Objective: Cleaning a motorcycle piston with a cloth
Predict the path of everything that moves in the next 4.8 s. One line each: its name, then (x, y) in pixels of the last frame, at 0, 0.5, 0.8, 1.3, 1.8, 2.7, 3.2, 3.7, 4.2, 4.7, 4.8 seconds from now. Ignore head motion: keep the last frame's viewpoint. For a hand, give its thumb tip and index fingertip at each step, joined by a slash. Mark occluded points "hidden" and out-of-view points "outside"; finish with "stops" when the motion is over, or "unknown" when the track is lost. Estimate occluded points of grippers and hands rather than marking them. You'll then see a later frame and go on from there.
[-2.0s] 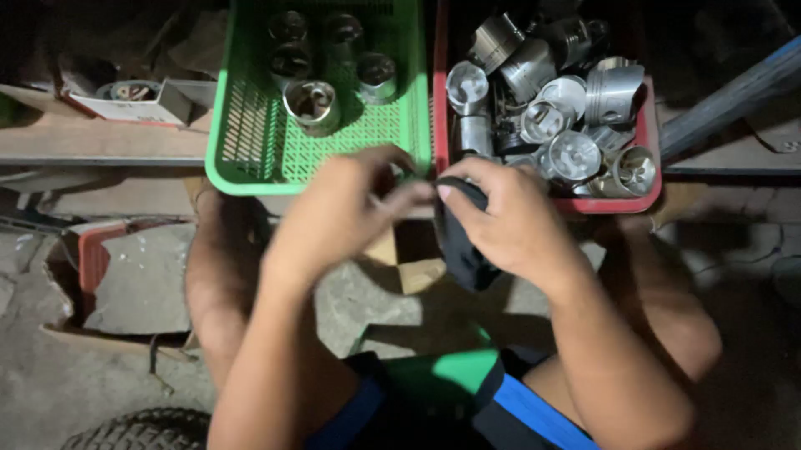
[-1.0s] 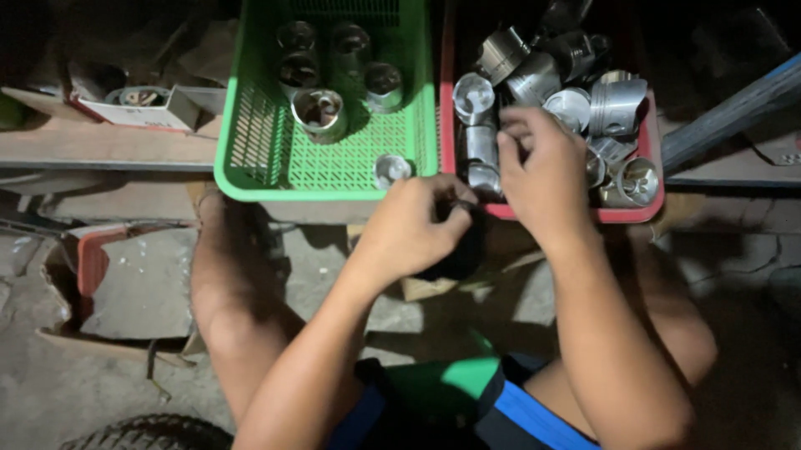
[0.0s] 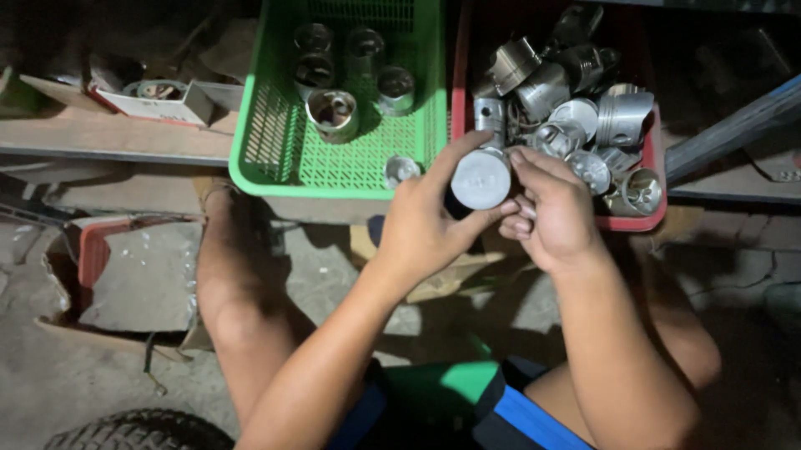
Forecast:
black cloth: (436, 271) (429, 267) (431, 278) (527, 217) (507, 236) (493, 255) (481, 251) (487, 246) (494, 256) stops
silver motorcycle piston: (481, 179) (444, 173) (436, 167) (455, 174) (465, 204) (459, 217) (454, 207) (445, 201) (472, 199) (467, 196) (452, 202)
left hand: (511, 208)/(493, 126) (496, 194)/(454, 137) (456, 182)/(444, 137) (462, 160)/(469, 176) (453, 156)/(479, 219) (437, 182)/(476, 187) (442, 206)/(466, 186) (458, 217)/(475, 161) (485, 229)/(486, 150) (486, 225)/(472, 160) (483, 222)/(471, 170)
right hand: (513, 156)/(495, 155) (529, 182)/(446, 194) (431, 226)/(416, 216) (540, 161)/(556, 116) (508, 172)/(520, 157) (498, 199)/(502, 176) (475, 223)/(489, 190) (498, 227)/(478, 179) (528, 209)/(500, 172) (523, 209)/(500, 155) (525, 207)/(506, 153)

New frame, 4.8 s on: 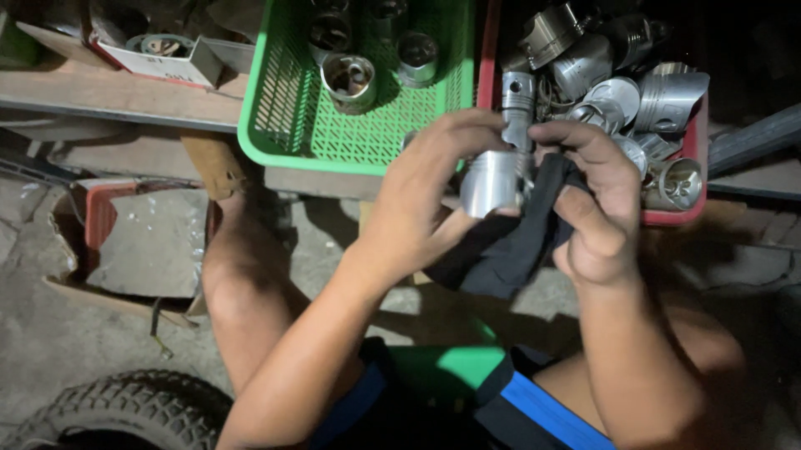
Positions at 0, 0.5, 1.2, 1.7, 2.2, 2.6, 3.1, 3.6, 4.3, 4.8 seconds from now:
black cloth: (513, 244) (529, 239) (506, 231) (548, 195) (495, 243) (498, 226) (514, 217) (505, 224) stops
silver motorcycle piston: (494, 184) (471, 183) (465, 197) (475, 178) (485, 182) (494, 183) (503, 170) (511, 158) (515, 160) (523, 155)
left hand: (513, 207)/(502, 148) (500, 194)/(495, 134) (514, 199)/(490, 201) (464, 206)/(492, 148) (473, 199)/(498, 150) (504, 183)/(511, 155) (510, 175)/(521, 158) (508, 177)/(499, 129) (498, 162)/(500, 128) (511, 171)/(511, 128)
right hand: (558, 193)/(539, 131) (579, 189)/(549, 153) (514, 176)/(545, 167) (586, 163)/(589, 133) (509, 204)/(508, 147) (512, 198)/(513, 133) (516, 181)/(518, 168) (509, 170)/(508, 121) (511, 182)/(538, 177) (517, 201)/(548, 120)

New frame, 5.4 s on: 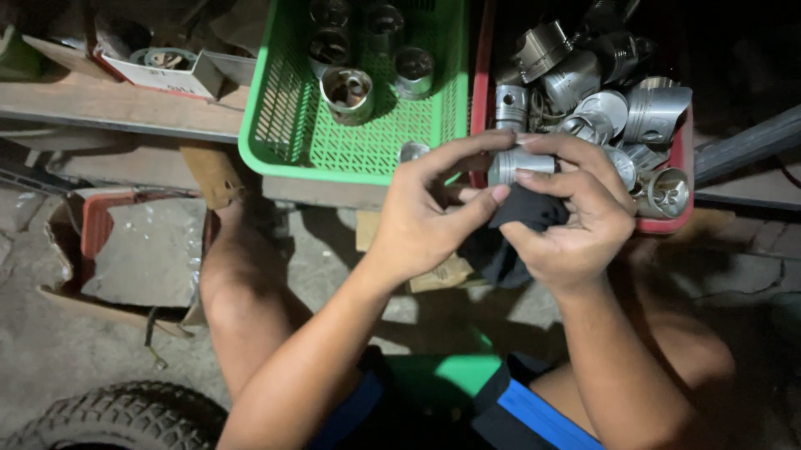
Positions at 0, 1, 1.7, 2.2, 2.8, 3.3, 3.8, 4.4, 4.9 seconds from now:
black cloth: (507, 231) (500, 230) (498, 228) (501, 232) (498, 234) (500, 235) (508, 237) (523, 233) (505, 244)
silver motorcycle piston: (521, 170) (515, 168) (515, 165) (515, 167) (511, 172) (522, 177) (516, 181) (519, 188) (511, 173)
left hand: (502, 191)/(509, 142) (504, 181)/(499, 141) (500, 185)/(498, 135) (500, 190)/(500, 149) (510, 194)/(506, 151) (503, 187)/(512, 164) (509, 211)/(513, 151) (507, 222)/(514, 156) (495, 198)/(498, 134)
right hand: (503, 193)/(523, 180) (504, 183)/(529, 136) (488, 193)/(540, 161) (508, 196)/(531, 117) (500, 186)/(522, 182) (506, 203)/(535, 162) (531, 189)/(592, 197) (553, 199)/(532, 164) (497, 196)/(516, 151)

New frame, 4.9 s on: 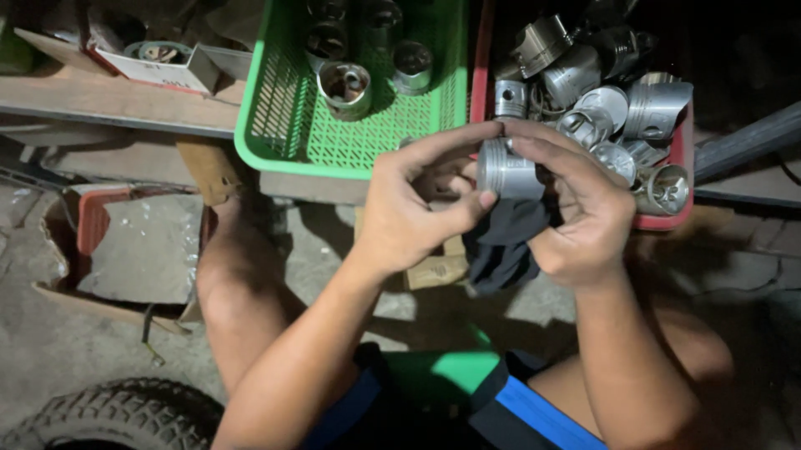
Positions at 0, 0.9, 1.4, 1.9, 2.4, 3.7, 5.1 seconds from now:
black cloth: (504, 240) (506, 242) (496, 245) (498, 238) (487, 234) (493, 232) (498, 235)
silver motorcycle piston: (511, 169) (515, 166) (516, 165) (516, 165) (514, 155) (505, 162) (519, 152)
left hand: (494, 194)/(498, 129) (505, 203)/(494, 121) (492, 193)/(502, 122) (505, 181)/(503, 116) (502, 181)/(497, 116) (496, 190)/(489, 134) (493, 181)/(504, 123)
right hand: (496, 191)/(516, 146) (520, 202)/(525, 116) (508, 199)/(534, 143) (499, 196)/(527, 150) (509, 182)/(524, 134) (496, 183)/(506, 166) (523, 183)/(546, 133)

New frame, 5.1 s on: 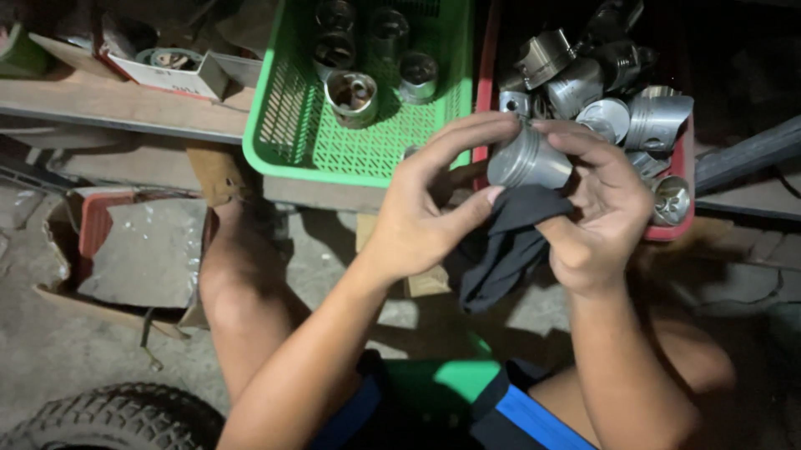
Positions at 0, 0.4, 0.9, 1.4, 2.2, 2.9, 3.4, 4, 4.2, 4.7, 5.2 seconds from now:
black cloth: (506, 243) (502, 236) (493, 243) (518, 235) (500, 254) (514, 250) (473, 278) (475, 255) (482, 273) (479, 264) (501, 275)
silver motorcycle piston: (528, 161) (517, 169) (517, 161) (524, 175) (505, 177) (487, 174) (491, 184) (495, 195) (499, 200) (492, 199) (509, 199)
left hand: (503, 189)/(513, 133) (498, 187)/(499, 132) (495, 185)/(496, 118) (511, 206)/(521, 143) (517, 230)/(472, 102) (523, 209)/(498, 132) (510, 202)/(521, 145) (488, 206)/(503, 107) (514, 220)/(497, 114) (498, 229)/(519, 123) (497, 228)/(510, 165)
right hand: (530, 191)/(554, 143) (519, 194)/(531, 171) (518, 190)/(537, 126) (550, 187)/(554, 151) (550, 238)/(522, 143) (541, 266)/(509, 137) (502, 206)/(516, 180) (479, 215)/(489, 155) (482, 231)/(481, 154) (504, 191)/(502, 154) (490, 226)/(494, 174)

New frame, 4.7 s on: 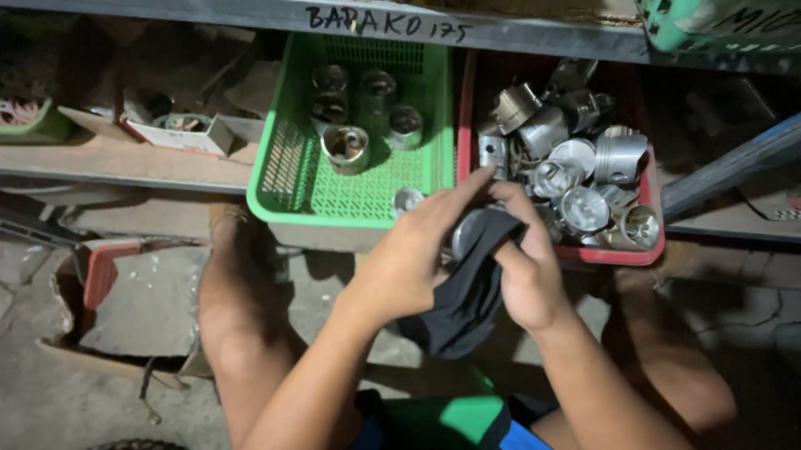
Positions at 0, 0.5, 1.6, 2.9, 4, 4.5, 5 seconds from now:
black cloth: (466, 294) (488, 303) (466, 302) (477, 274) (472, 270) (473, 263) (473, 272)
silver motorcycle piston: (472, 234) (489, 233) (483, 229) (471, 228) (468, 217) (460, 212) (464, 211)
left hand: (478, 260)/(489, 167) (480, 259)/(485, 203) (475, 235)/(484, 200) (491, 247)/(479, 197) (490, 230)/(476, 184) (487, 223)/(466, 177) (488, 224)/(468, 177)
right hand: (482, 226)/(479, 193) (474, 258)/(474, 211) (453, 246)/(456, 193) (479, 220)/(462, 185) (500, 205)/(483, 208) (490, 217)/(475, 183) (473, 227)/(467, 186)

